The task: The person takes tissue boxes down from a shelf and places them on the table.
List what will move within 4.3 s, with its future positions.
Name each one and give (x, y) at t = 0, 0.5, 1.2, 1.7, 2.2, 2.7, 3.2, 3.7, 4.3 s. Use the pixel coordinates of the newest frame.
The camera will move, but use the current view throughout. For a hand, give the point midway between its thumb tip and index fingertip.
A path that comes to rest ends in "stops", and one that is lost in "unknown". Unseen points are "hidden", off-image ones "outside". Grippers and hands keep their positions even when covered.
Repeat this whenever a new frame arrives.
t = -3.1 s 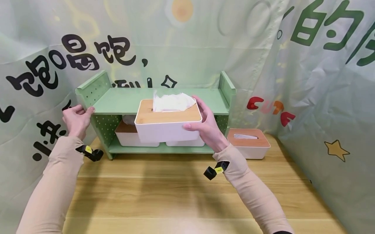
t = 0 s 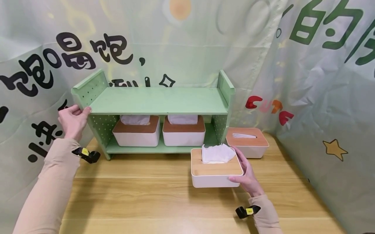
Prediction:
white tissue box with light bamboo lid: (216, 167) (229, 171) (240, 173) (244, 175) (245, 176) (243, 176) (248, 174) (252, 174) (252, 174)
right hand: (233, 161) (246, 166) (258, 169) (262, 172) (263, 176) (258, 165) (263, 163) (267, 163) (268, 163)

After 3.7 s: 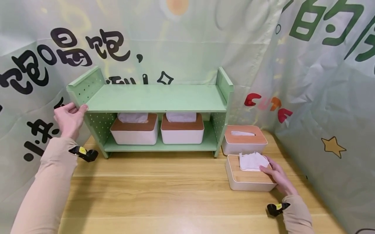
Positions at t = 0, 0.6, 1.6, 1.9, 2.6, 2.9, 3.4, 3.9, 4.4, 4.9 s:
right hand: (265, 161) (266, 161) (267, 161) (267, 161) (267, 161) (267, 161) (268, 161) (272, 158) (265, 153) (253, 150)

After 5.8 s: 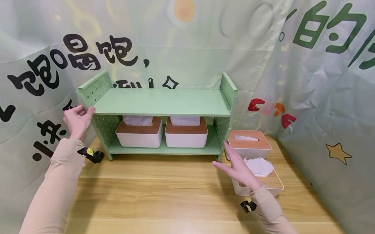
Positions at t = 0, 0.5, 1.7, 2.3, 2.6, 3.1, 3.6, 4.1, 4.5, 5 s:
right hand: (222, 152) (215, 148) (207, 134) (204, 127) stops

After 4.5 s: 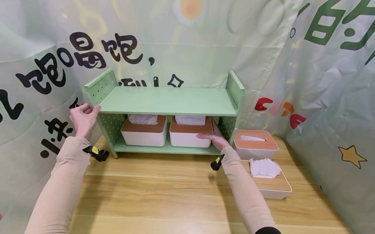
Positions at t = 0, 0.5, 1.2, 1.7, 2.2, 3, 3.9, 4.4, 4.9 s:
white tissue box with reddish wood lid: (191, 132) (190, 133) (190, 133) (189, 135) (189, 138) (189, 142) (194, 150) (197, 153) (199, 160)
right hand: (208, 125) (209, 126) (208, 127) (209, 129) (209, 132) (210, 137) (214, 146) (218, 150) (219, 156)

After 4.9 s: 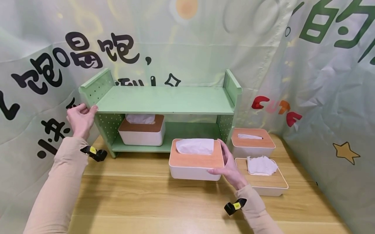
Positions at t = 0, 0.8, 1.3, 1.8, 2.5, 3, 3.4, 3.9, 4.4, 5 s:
white tissue box with reddish wood lid: (196, 159) (199, 166) (200, 168) (200, 169) (201, 170) stops
right hand: (216, 154) (220, 161) (219, 164) (219, 165) (221, 166) (223, 167) (225, 167) (225, 168) (225, 166) (227, 159)

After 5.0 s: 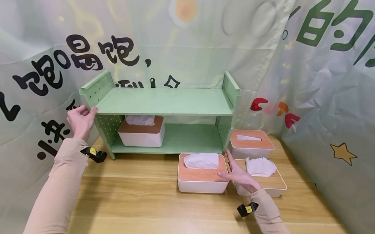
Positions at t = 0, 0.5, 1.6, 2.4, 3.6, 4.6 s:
right hand: (226, 160) (227, 153) (177, 131) (170, 116) (159, 125) (159, 127)

